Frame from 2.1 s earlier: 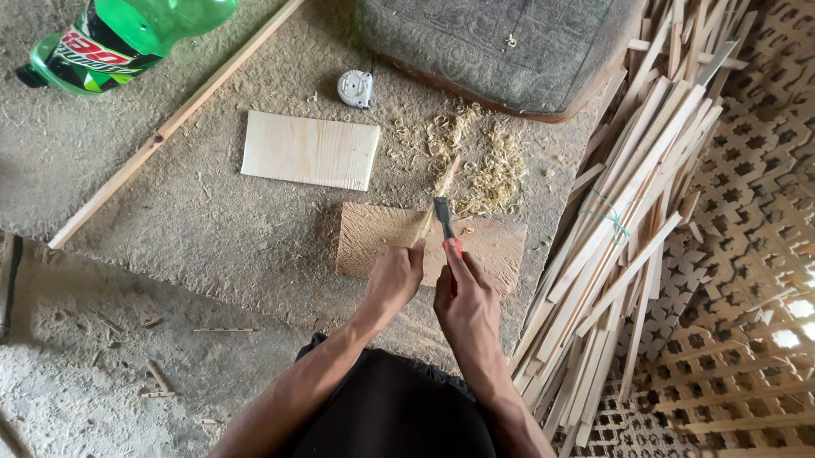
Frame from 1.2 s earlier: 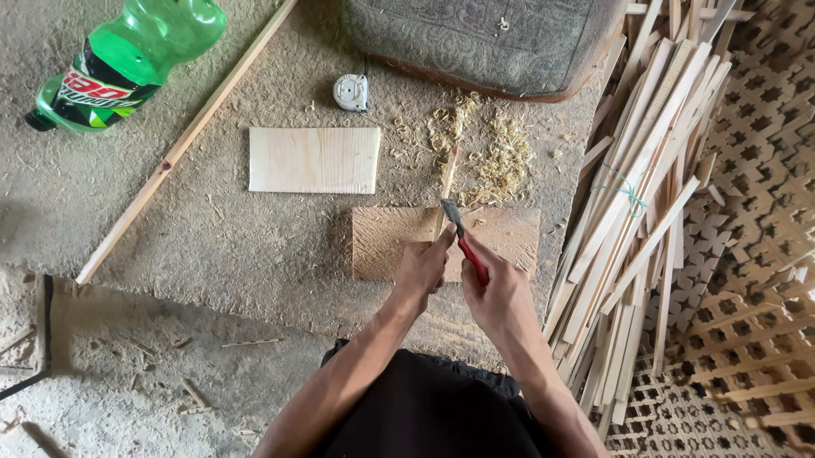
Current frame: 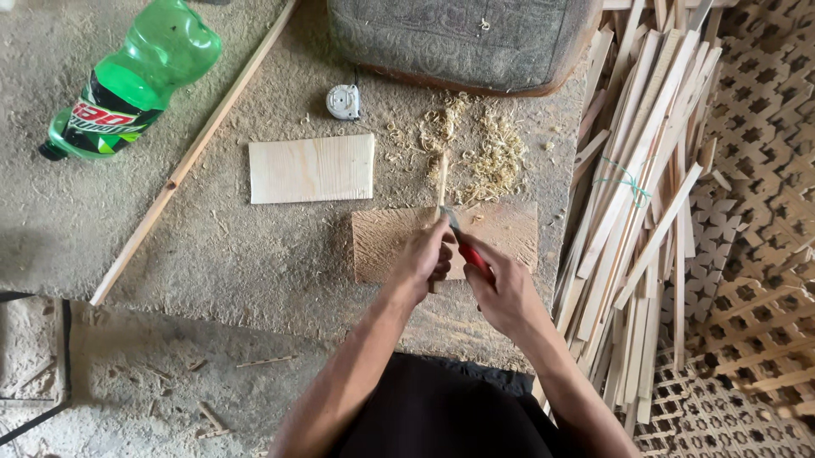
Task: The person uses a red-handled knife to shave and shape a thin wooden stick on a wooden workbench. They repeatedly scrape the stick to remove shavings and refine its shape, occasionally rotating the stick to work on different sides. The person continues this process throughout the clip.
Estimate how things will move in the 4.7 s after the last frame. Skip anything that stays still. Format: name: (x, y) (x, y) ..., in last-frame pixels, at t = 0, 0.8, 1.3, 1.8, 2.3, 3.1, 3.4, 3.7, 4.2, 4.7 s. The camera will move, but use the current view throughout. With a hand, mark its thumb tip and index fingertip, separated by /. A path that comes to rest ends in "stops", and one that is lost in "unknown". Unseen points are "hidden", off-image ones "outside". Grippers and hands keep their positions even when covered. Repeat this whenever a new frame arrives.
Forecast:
red-handled chisel-like knife: (465, 246) (459, 228) (467, 245) (464, 245) (463, 230) (469, 236) (470, 226) (478, 240) (474, 243) (476, 224)
short thin wooden stick: (441, 216) (438, 212) (442, 222) (441, 218) (445, 220) (444, 215) (446, 220) (453, 227) stops
left hand: (445, 218)/(457, 245) (444, 207)/(449, 254) (437, 214)/(451, 248) (448, 221)/(447, 258) (455, 207)/(461, 247) (451, 222)/(459, 260) (453, 214)/(460, 250) (449, 224)/(470, 250) (460, 227)/(462, 264) (462, 219)/(472, 264)
right hand: (472, 269)/(463, 240) (477, 262)/(453, 224) (473, 272)/(464, 238) (465, 266)/(460, 237) (464, 257)/(459, 225) (478, 256)/(466, 232) (477, 264)/(468, 225) (483, 258)/(475, 230) (480, 266)/(467, 234) (494, 254)/(471, 217)

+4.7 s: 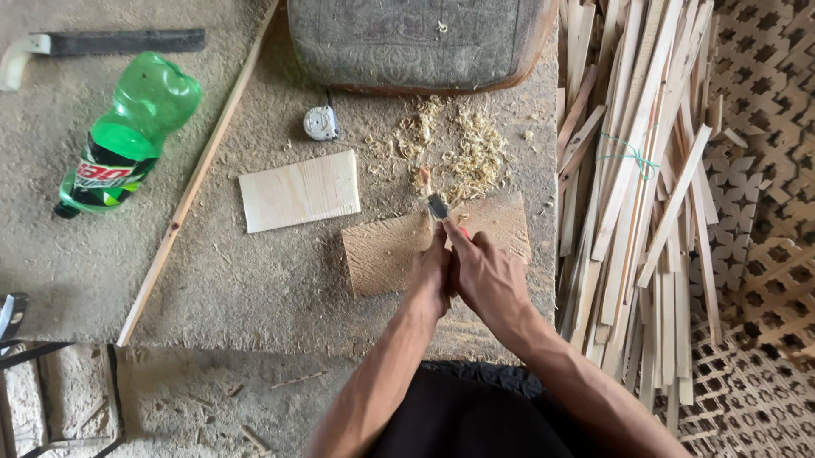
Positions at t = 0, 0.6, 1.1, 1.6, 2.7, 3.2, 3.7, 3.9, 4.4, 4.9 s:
red-handled chisel-like knife: (455, 228) (457, 247) (451, 231) (466, 238) (472, 259) (450, 257) (448, 236) (451, 229) (459, 254) (447, 240)
short thin wooden stick: (433, 229) (436, 233) (433, 229) (446, 242) (429, 237) (429, 237) (428, 232) (430, 229) (433, 239) (432, 226)
left hand: (441, 224)/(456, 268) (444, 234)/(453, 263) (447, 224)/(463, 266) (447, 230)/(455, 266) (431, 237)/(449, 265) (440, 239)/(448, 272) (435, 227)/(443, 274) (432, 221)/(441, 272) (434, 230)/(449, 257) (435, 224)/(442, 268)
right hand: (475, 255)/(449, 221) (467, 268)/(454, 244) (468, 259)/(448, 229) (474, 256)/(459, 233) (474, 277)/(463, 249) (457, 269)/(443, 242) (462, 260)/(441, 231) (474, 265)/(444, 232) (470, 280)/(454, 250) (455, 259)/(443, 235)

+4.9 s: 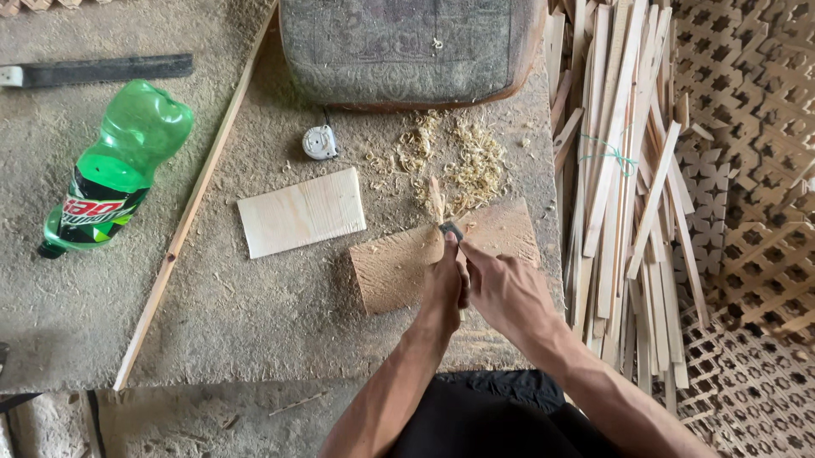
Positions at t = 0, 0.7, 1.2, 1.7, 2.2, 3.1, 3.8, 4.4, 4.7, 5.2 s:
red-handled chisel-like knife: (466, 252) (458, 241) (474, 266) (474, 257) (476, 263) (463, 241) (488, 275) (473, 267) (479, 269) (491, 284)
short thin wooden stick: (447, 239) (448, 249) (449, 240) (449, 239) (450, 250) (452, 250) (406, 271) (424, 294) (437, 298) (402, 261)
left hand: (450, 237)/(461, 280) (441, 246)/(464, 269) (452, 243)/(461, 279) (454, 234)/(463, 276) (450, 245)/(459, 278) (457, 239)/(469, 280) (404, 308)/(412, 315) (423, 303)/(400, 331) (429, 306)/(406, 334) (414, 284)/(420, 292)
right hand: (477, 271)/(461, 247) (466, 259)/(451, 232) (485, 286)/(470, 262) (484, 277)/(469, 251) (483, 277)/(471, 259) (481, 262)/(455, 238) (501, 315)/(500, 271) (456, 285)/(469, 274) (462, 289)/(477, 285) (503, 245)/(532, 175)

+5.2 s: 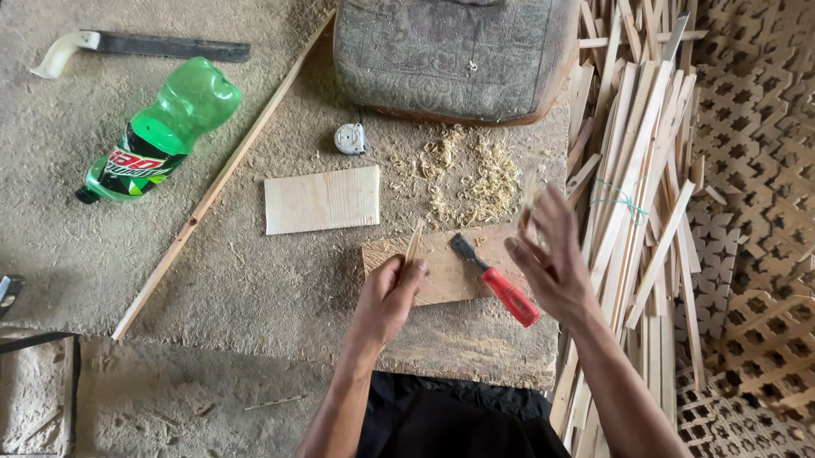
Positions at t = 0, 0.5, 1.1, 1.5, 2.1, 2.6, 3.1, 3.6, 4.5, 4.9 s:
red-handled chisel-like knife: (493, 277) (492, 278) (489, 271) (483, 290) (475, 278) (463, 280) (458, 250) (434, 228) (439, 238) (441, 224)
short thin wooden stick: (413, 248) (410, 280) (448, 258) (451, 263) (447, 257) (445, 258) (422, 223) (420, 230) (425, 234) (428, 228)
small wooden stick fragment with reddish tip: (528, 197) (523, 156) stops
left hand: (420, 270)/(424, 281) (418, 312)/(401, 277) (443, 297)/(449, 267) (448, 300)/(457, 281) (443, 290)/(446, 258) (440, 279)/(440, 253) (427, 236)/(420, 219) (434, 257)/(418, 215) (426, 262)/(425, 233) (426, 264)/(427, 234)
right hand: (509, 242)/(545, 182) (499, 333)/(503, 296) (489, 295)/(493, 261) (483, 319)/(483, 277) (474, 304)/(475, 264) (465, 307)/(461, 269) (463, 270)/(464, 242) (441, 248)/(435, 229) (438, 261)/(438, 239) (441, 248)/(439, 227)

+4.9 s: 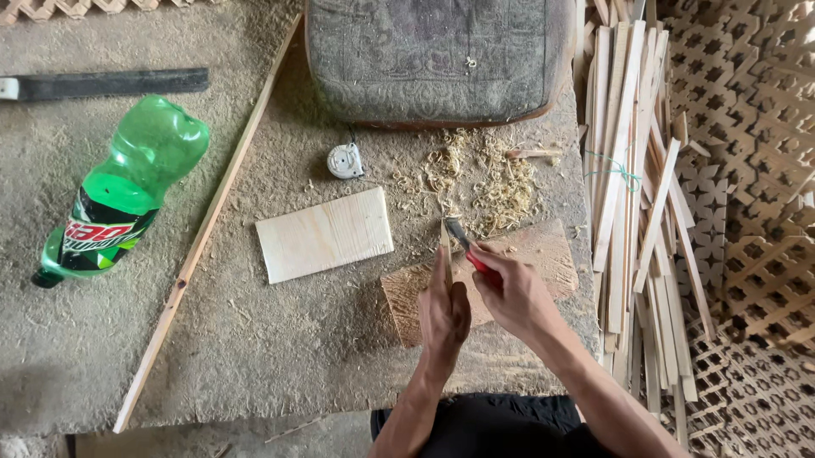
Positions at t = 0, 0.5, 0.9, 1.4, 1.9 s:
red-handled chisel-like knife: (472, 253) (469, 262) (470, 267) (482, 270) (479, 280)
right hand: (477, 279)/(468, 254) (476, 288)/(461, 266) (482, 296)/(465, 275) (491, 292)/(479, 264) (489, 302)/(480, 276)

